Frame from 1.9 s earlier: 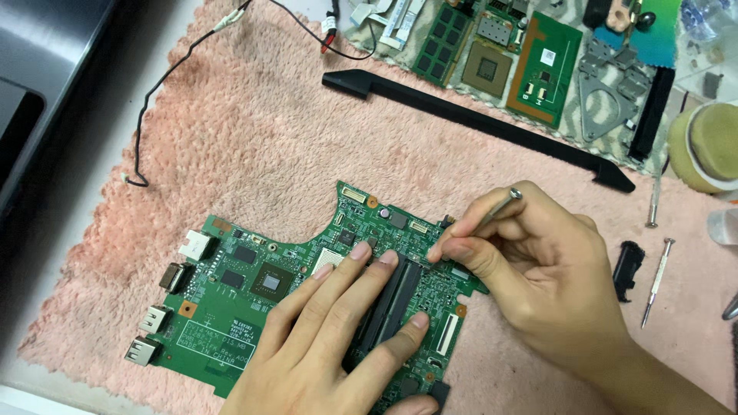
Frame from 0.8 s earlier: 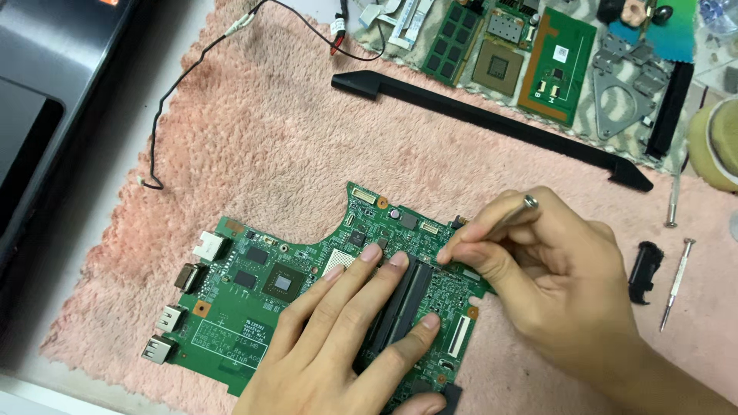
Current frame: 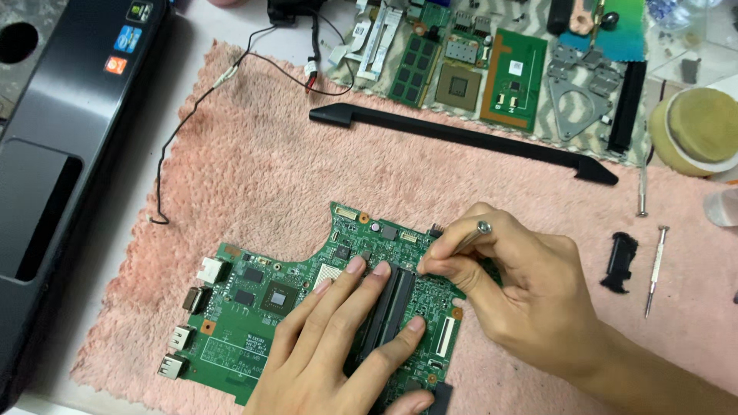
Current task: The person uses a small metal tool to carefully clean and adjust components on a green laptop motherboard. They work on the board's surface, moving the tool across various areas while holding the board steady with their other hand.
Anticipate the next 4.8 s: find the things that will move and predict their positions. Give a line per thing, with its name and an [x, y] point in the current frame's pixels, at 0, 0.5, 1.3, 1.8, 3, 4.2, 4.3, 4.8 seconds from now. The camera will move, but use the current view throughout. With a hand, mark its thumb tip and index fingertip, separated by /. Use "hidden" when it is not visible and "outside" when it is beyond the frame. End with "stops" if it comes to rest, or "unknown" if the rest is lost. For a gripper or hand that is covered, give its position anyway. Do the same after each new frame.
right hand: [431, 260]/[436, 252] [429, 253]/[435, 246] [435, 253]/[438, 251] [434, 259]/[436, 252] [427, 261]/[426, 261] [440, 266]/[475, 215] [441, 266]/[475, 212] [437, 262]/[461, 204]

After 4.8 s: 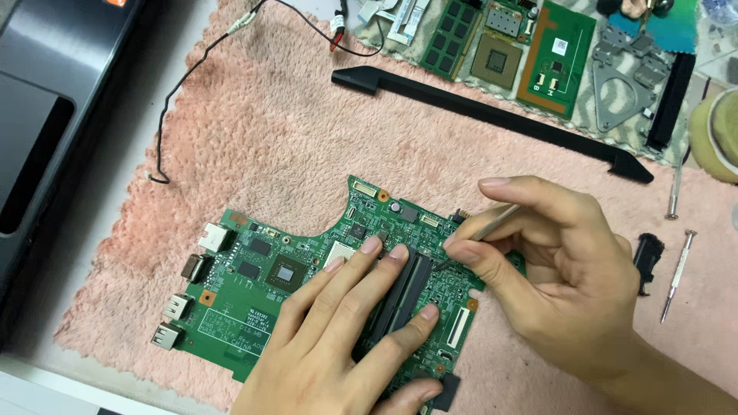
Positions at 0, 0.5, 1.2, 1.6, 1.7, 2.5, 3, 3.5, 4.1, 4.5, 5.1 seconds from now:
small silver precision screwdriver: [480, 234] [477, 231] [476, 229] [471, 227] [470, 222] [476, 222] [476, 231] stops
left hand: [446, 381]/[434, 317] [446, 381]/[433, 316] [447, 378]/[432, 318] [449, 380]/[434, 320] [451, 386]/[436, 320] [452, 407]/[435, 323] [449, 409]/[429, 326] [451, 409]/[433, 326] [450, 404]/[434, 326] stops
right hand: [459, 248]/[494, 187] [458, 245]/[485, 185] [452, 247]/[480, 186] [447, 249]/[471, 186] [442, 242]/[463, 181] [443, 247]/[464, 171] [452, 248]/[481, 181] [449, 251]/[475, 183] [444, 254]/[469, 188] stops

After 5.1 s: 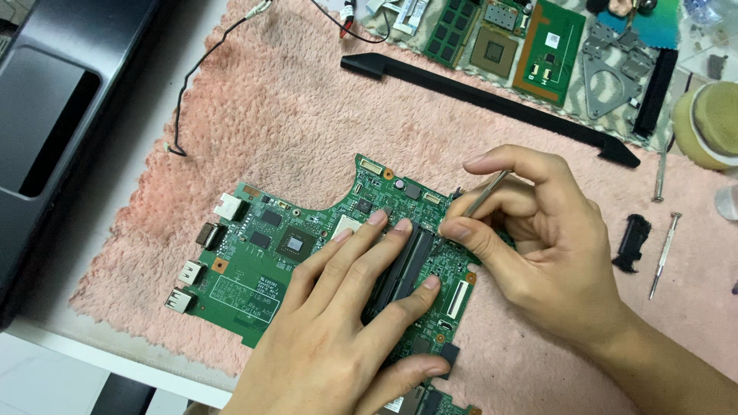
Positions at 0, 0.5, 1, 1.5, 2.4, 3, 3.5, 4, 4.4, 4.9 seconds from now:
right hand: [447, 230]/[473, 165] [449, 227]/[478, 142] [444, 233]/[459, 167] [451, 230]/[466, 167] [452, 234]/[471, 175] [458, 226]/[476, 169] [455, 228]/[470, 170] [455, 232]/[474, 174] stops

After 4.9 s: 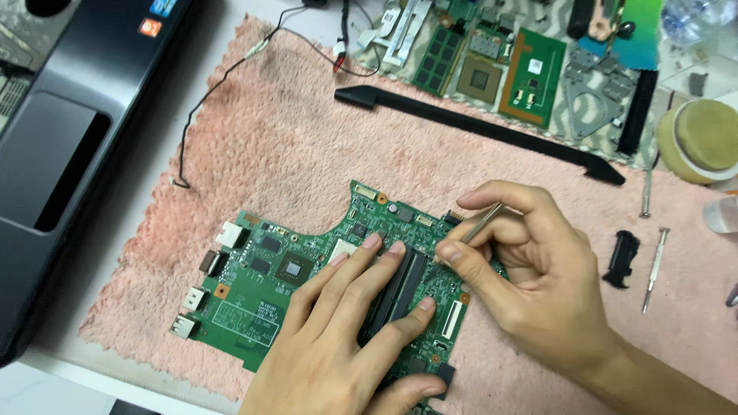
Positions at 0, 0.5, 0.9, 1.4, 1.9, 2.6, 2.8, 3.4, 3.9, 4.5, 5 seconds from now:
right hand: [446, 253]/[463, 201] [450, 253]/[461, 204] [447, 266]/[463, 219] [457, 251]/[473, 201] [450, 260]/[466, 212] [453, 254]/[469, 209] [454, 251]/[473, 207] [456, 243]/[472, 198] [459, 241]/[484, 198] [460, 238]/[479, 193] [459, 238]/[477, 192]

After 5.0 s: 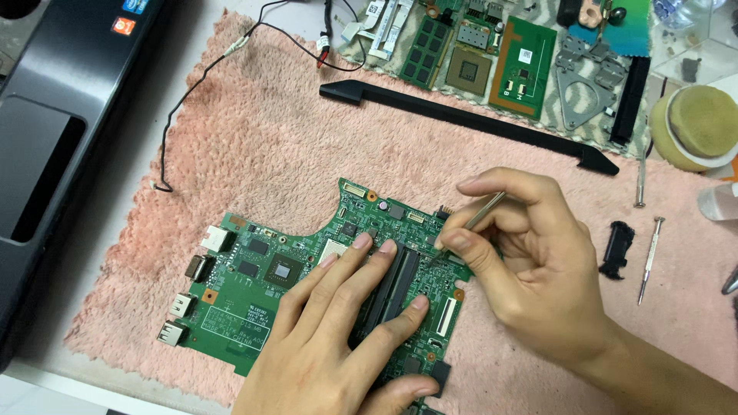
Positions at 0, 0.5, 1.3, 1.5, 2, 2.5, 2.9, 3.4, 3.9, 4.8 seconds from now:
small silver precision screwdriver: [468, 225] [468, 225] [464, 231] [463, 234] [466, 232] [465, 233] [465, 231] [464, 232] [463, 236] [458, 244]
right hand: [451, 235]/[467, 187] [451, 236]/[466, 188] [444, 242]/[465, 196] [442, 246]/[461, 200] [445, 244]/[461, 196] [446, 244]/[462, 199] [446, 244]/[461, 200] [446, 245]/[461, 198] [445, 250]/[458, 204] [444, 257]/[455, 213]

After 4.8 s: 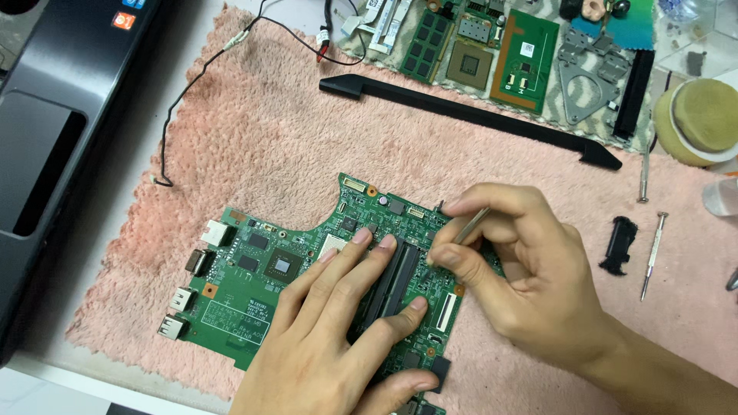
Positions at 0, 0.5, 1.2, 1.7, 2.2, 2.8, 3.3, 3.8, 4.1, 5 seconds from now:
small silver precision screwdriver: [458, 240] [455, 246] [459, 242] [459, 242] [464, 236] [462, 241] [463, 240] [465, 235] [470, 228] [472, 229]
right hand: [444, 252]/[455, 208] [442, 261]/[453, 214] [446, 254]/[455, 211] [446, 255]/[455, 209] [448, 248]/[461, 204] [449, 253]/[459, 209] [449, 253]/[464, 207] [449, 245]/[464, 202] [454, 235]/[471, 190] [457, 238]/[473, 195]

